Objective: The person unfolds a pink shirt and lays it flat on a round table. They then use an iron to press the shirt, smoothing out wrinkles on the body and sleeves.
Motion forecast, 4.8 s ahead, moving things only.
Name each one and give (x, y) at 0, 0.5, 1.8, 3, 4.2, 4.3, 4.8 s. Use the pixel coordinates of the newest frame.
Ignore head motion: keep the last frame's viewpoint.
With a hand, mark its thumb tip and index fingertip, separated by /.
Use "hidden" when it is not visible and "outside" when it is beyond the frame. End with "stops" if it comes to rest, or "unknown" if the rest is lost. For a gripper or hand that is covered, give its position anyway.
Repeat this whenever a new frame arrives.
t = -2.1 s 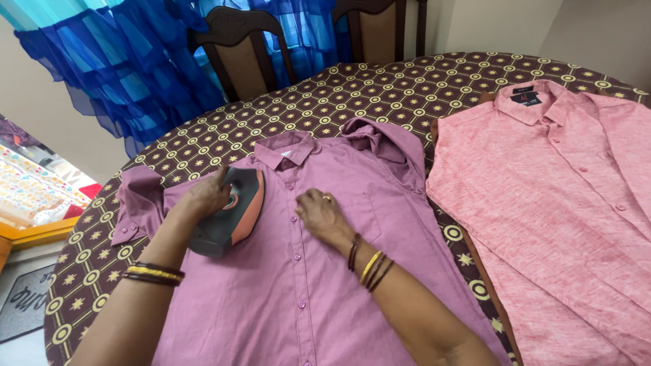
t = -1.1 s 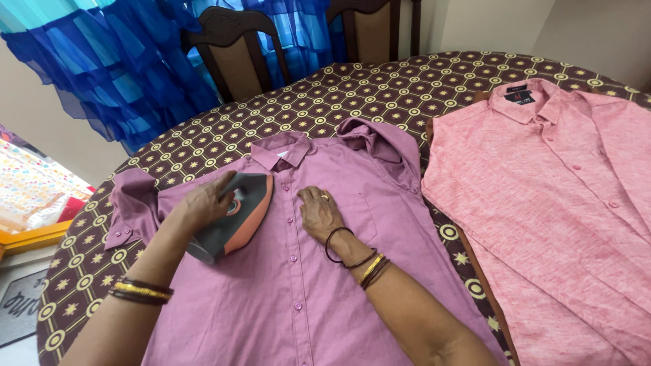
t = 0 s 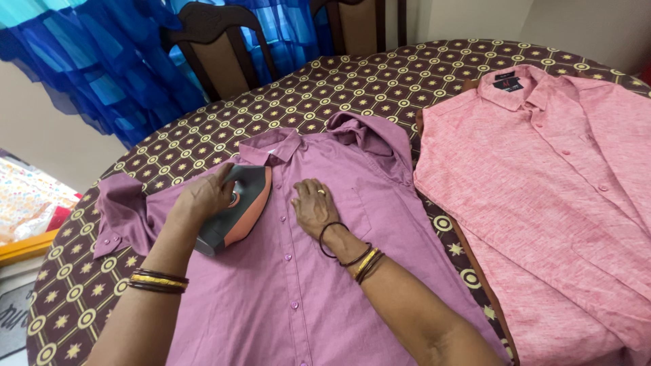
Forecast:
grey and coral clothes iron: (235, 206) (219, 243) (210, 206) (179, 236) (159, 274) (151, 282) (131, 327)
left hand: (234, 183)/(231, 162) (213, 215)/(213, 197) (207, 176)/(199, 166) (175, 203)/(160, 202) (158, 247)/(155, 223) (154, 255)/(150, 233) (130, 298)/(130, 279)
right hand: (294, 200)/(296, 185) (280, 217)/(279, 202) (237, 275)/(247, 230) (248, 258)/(248, 230) (240, 262)/(239, 235) stops

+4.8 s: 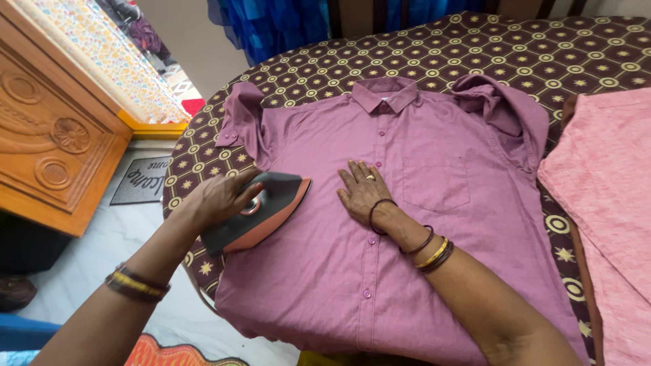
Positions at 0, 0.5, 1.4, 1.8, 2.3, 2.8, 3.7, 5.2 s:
grey and coral clothes iron: (254, 211) (273, 197) (304, 202) (315, 188) (327, 157) (323, 160) (306, 227) (320, 208)
left hand: (261, 188)/(258, 175) (282, 173)/(276, 167) (319, 188)/(303, 187) (330, 173)/(311, 172) (342, 136)/(320, 132) (338, 137)/(316, 138) (318, 213)/(296, 213) (334, 193)/(312, 193)
right hand: (340, 191)/(342, 168) (357, 176)/(347, 161) (376, 168)/(367, 155) (379, 164)/(374, 142) (386, 164)/(386, 134) (392, 159)/(392, 129) (392, 167)/(381, 138) (392, 164)/(384, 137)

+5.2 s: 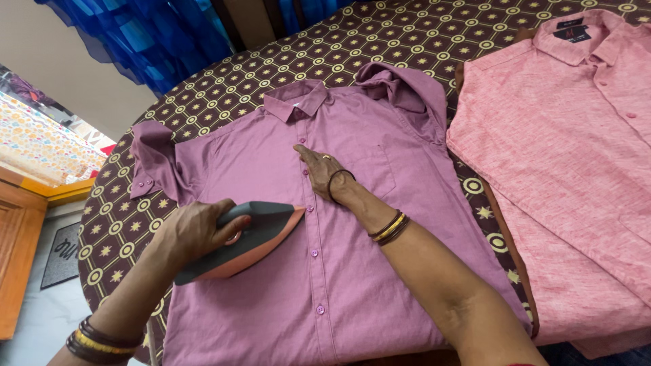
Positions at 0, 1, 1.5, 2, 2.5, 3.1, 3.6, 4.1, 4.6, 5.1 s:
grey and coral clothes iron: (240, 238) (227, 174) (221, 156) (228, 159) (241, 160) (261, 144) (265, 135) (265, 136) (263, 142) (250, 160)
left hand: (248, 219)/(230, 224) (226, 141)/(209, 148) (218, 125)/(203, 130) (231, 129)/(213, 130) (251, 140)/(228, 138) (268, 127)/(246, 128) (278, 118)/(259, 109) (275, 120)/(259, 113) (272, 123)/(254, 118) (261, 140)/(240, 140)
right hand: (316, 169)/(300, 143) (331, 155)/(327, 129) (328, 154)/(327, 131) (331, 151)/(335, 135) stops

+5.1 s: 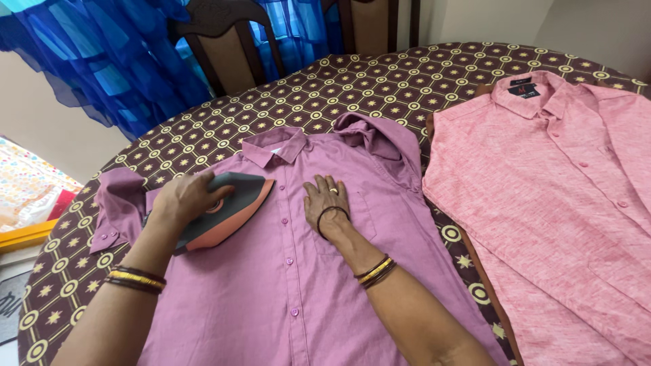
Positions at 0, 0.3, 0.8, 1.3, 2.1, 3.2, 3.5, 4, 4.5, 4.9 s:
grey and coral clothes iron: (221, 209) (210, 223) (230, 214) (233, 209) (226, 217) (225, 241) (225, 251) (226, 251) (220, 263) (218, 259)
left hand: (233, 189)/(210, 188) (218, 206)/(197, 200) (242, 198)/(220, 194) (244, 197)/(222, 190) (237, 201)/(216, 197) (236, 231)/(215, 225) (237, 242)/(212, 235) (239, 240)/(213, 235) (235, 248)/(210, 249) (227, 231)/(199, 235)
right hand: (306, 198)/(307, 182) (306, 197)/(310, 179) (308, 195)/(310, 180) (307, 197)/(308, 181) (307, 197)/(308, 181) (298, 199)/(295, 189) stops

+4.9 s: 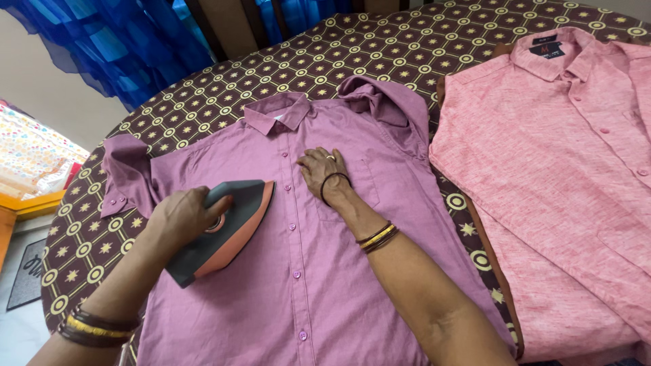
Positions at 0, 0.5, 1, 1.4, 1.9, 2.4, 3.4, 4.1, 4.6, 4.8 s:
grey and coral clothes iron: (223, 228) (225, 223) (231, 256) (234, 278) (233, 315) (225, 288) (206, 289) (230, 282) (234, 282) (237, 270)
left hand: (230, 200)/(203, 205) (233, 190)/(213, 205) (243, 219)/(223, 234) (246, 239)/(227, 259) (245, 278)/(224, 287) (234, 256)/(216, 259) (214, 263)/(199, 251) (241, 266)/(228, 250) (246, 269)/(223, 260) (248, 255)/(221, 250)
right hand: (304, 170)/(300, 160) (304, 169)/(300, 160) (303, 170)/(298, 161) (302, 173)/(297, 162) (302, 174)/(297, 161) (297, 179)/(294, 161) (324, 286)/(314, 224) unknown

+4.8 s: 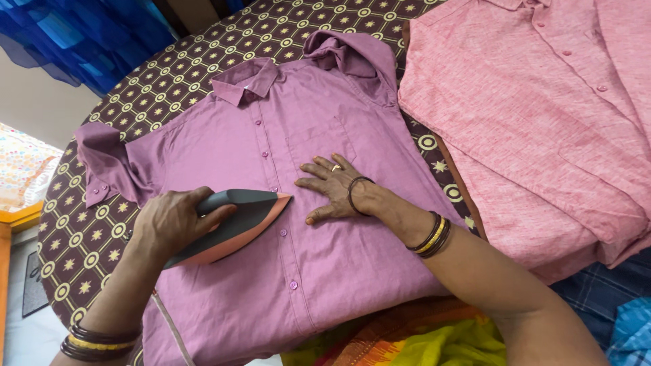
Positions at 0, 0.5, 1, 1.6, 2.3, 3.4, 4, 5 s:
grey and coral clothes iron: (223, 226) (220, 223) (203, 249) (225, 276) (223, 269) (204, 288) (192, 312) (171, 350)
left hand: (231, 210)/(205, 210) (228, 208)/(200, 207) (211, 234)/(183, 235) (230, 277)/(213, 254) (225, 265)/(206, 253) (211, 279)/(190, 270) (200, 314)/(179, 294) (185, 365)/(165, 333)

